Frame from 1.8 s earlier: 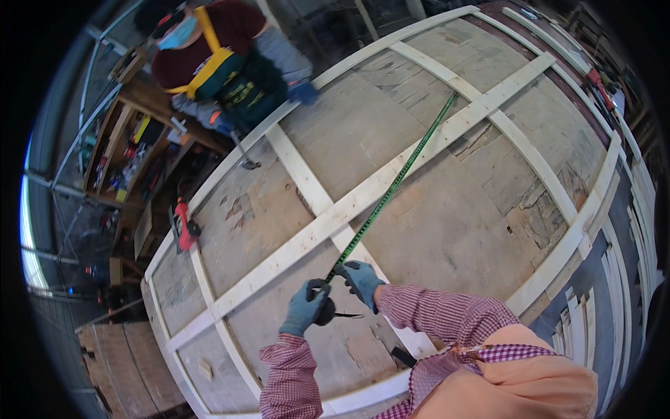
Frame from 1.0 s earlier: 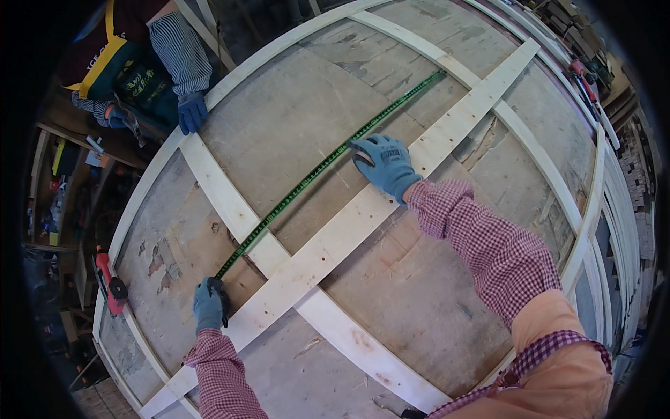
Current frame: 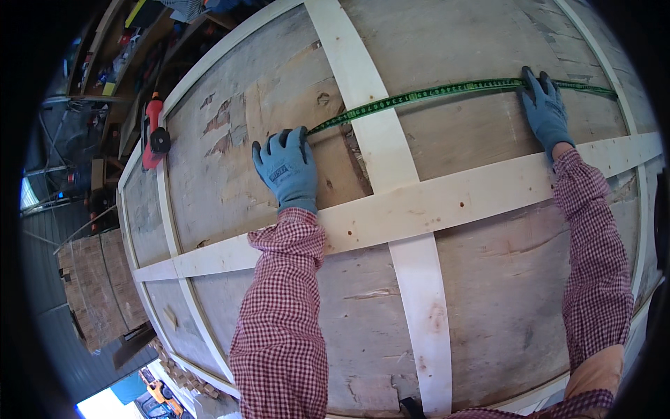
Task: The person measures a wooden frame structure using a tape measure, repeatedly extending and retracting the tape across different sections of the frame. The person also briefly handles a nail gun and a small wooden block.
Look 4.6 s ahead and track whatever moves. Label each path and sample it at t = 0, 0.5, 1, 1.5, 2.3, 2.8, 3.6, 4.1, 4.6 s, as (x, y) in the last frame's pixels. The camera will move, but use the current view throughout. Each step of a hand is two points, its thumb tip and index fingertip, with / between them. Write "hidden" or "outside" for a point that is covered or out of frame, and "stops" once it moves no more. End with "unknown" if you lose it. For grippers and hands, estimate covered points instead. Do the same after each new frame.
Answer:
right hand: (521, 90)/(527, 68) (523, 88)/(529, 67) (524, 88)/(530, 66) (526, 88)/(532, 64) (479, 301)/(474, 298) (470, 321)/(466, 312) (479, 322)/(466, 326) (491, 308)/(483, 323) (469, 313)/(462, 321)

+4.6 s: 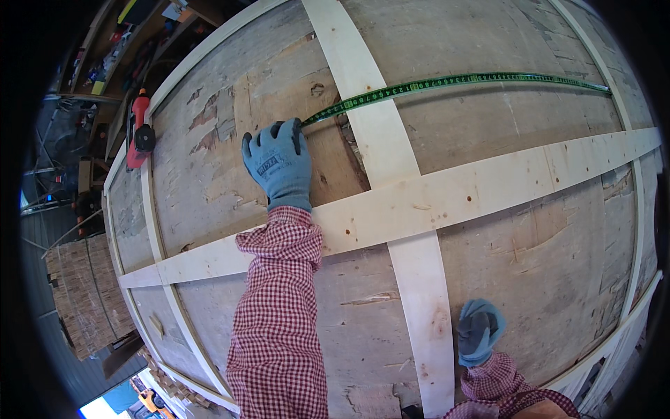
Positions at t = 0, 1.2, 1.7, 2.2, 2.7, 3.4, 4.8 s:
black tape measure with green blade: (292, 129) (290, 130) (250, 186) (275, 405) outside outside (358, 355)
left hand: (298, 131)/(293, 124) (296, 133)/(294, 123) (259, 184)/(255, 179) (279, 396)/(286, 393) outside (326, 396)/(328, 391) (362, 359)/(360, 348)
right hand: (476, 314)/(468, 323) (427, 313)/(437, 305) (425, 296)/(434, 284) (478, 378)/(482, 368) (489, 407)/(493, 397) (531, 342)/(523, 337) (480, 386)/(471, 387)

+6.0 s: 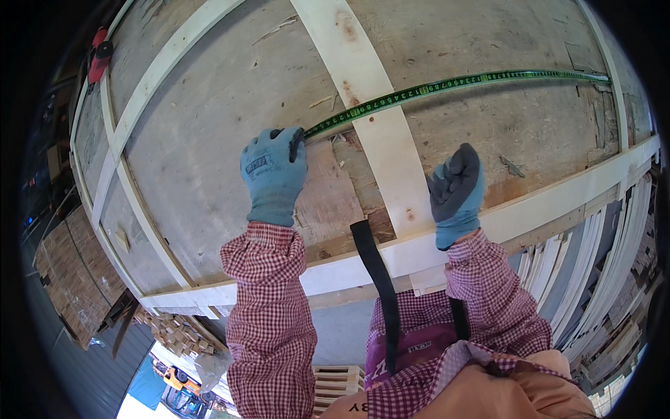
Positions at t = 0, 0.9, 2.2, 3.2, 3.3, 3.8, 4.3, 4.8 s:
black tape measure with green blade: (294, 140) (294, 141) (295, 141) (293, 140) (293, 141) (296, 142) (358, 333) (397, 285)
left hand: (300, 142)/(297, 132) (298, 145)/(295, 134) (296, 147)/(295, 130) (298, 147)/(296, 134) (298, 147)/(296, 134) (300, 146)/(298, 136) (371, 331)/(382, 307) (362, 256)/(382, 238)
right hand: (465, 146)/(460, 170) (384, 207)/(421, 148) (386, 204)/(422, 149) (387, 204)/(422, 149) (386, 205)/(422, 149) (388, 199)/(431, 147) (354, 304)/(328, 256) (399, 321)/(368, 265)

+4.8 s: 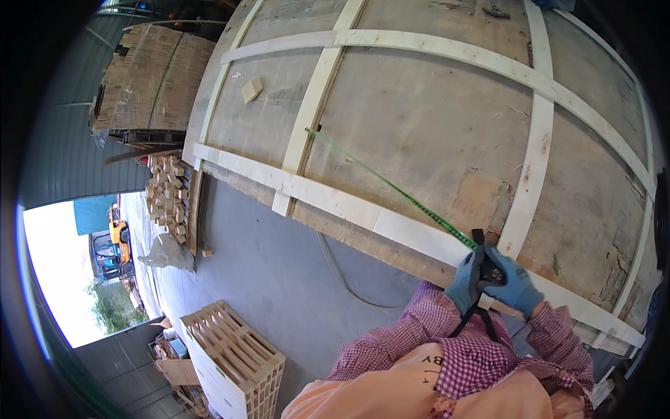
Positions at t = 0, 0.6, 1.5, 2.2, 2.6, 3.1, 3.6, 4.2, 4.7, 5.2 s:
black tape measure with green blade: (489, 272) (557, 251) (547, 239) (545, 240) (540, 236) stops
left hand: (479, 245)/(489, 247) (438, 179)/(445, 181) (427, 169)/(430, 173) stops
right hand: (485, 289)/(492, 247) (554, 265)/(551, 232) (540, 251)/(542, 221) (538, 252)/(542, 223) (532, 247)/(537, 218) stops

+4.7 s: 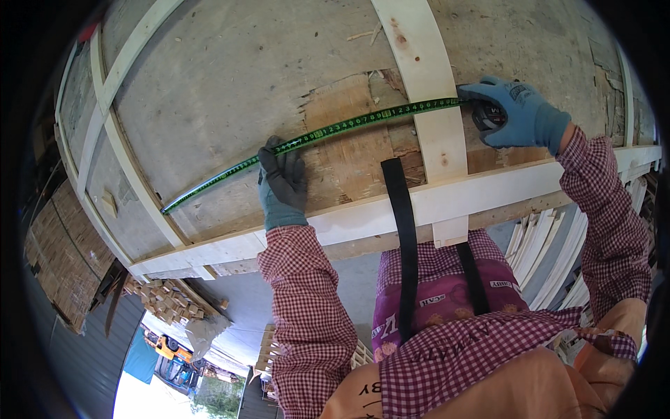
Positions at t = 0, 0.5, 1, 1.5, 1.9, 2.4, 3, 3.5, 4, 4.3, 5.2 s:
black tape measure with green blade: (488, 115) (489, 115) (486, 107) (486, 107) (486, 109) (481, 110) (481, 112) (481, 112) (482, 112) (482, 112) (430, 226)
left hand: (263, 149)/(275, 140) (262, 144)/(276, 138) (271, 140)/(286, 134) (272, 140)/(288, 132) (271, 140)/(286, 135) (261, 142)/(278, 137) (260, 143)/(276, 137) (264, 143)/(275, 138) (262, 143)/(276, 137) (262, 144)/(276, 138) (467, 203)/(456, 160)
right hand: (488, 135)/(465, 88) (488, 135)/(466, 90) (497, 115)/(475, 84) (498, 122)/(473, 83) (494, 127)/(470, 87) (483, 134)/(462, 88) (484, 133)/(463, 88) (484, 135)/(462, 89) (483, 134)/(462, 88) (483, 137)/(463, 87) (455, 191)/(449, 179)

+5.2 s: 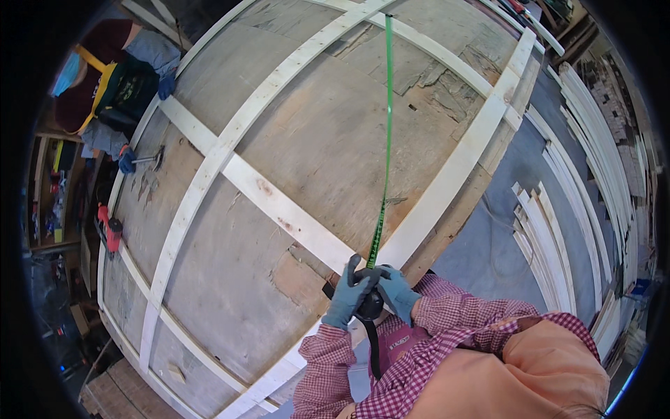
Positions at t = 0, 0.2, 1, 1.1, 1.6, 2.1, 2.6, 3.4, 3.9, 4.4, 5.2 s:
black tape measure with green blade: (367, 304) (337, 309) (277, 276) (278, 281) (283, 282) (283, 282) (284, 280) (351, 359) (370, 311) (469, 239) (525, 150)
left hand: (373, 278)/(360, 259) (345, 285)/(341, 271) (277, 267)/(279, 262) (277, 266)/(279, 258) (279, 268)/(281, 257) (280, 268)/(280, 256) (281, 265)/(281, 255) (346, 335)/(348, 322) (347, 300)/(351, 290) (424, 235)/(422, 230) (501, 154)/(490, 152)
right hand: (369, 276)/(364, 272) (357, 246)/(353, 249) (345, 209)/(338, 212) (354, 213)/(349, 215) (355, 223)/(352, 225) (356, 228)/(353, 226) (358, 228)/(355, 224) (355, 293)/(349, 289) (365, 322)/(353, 282) (475, 260)/(452, 227) (526, 163)/(514, 127)

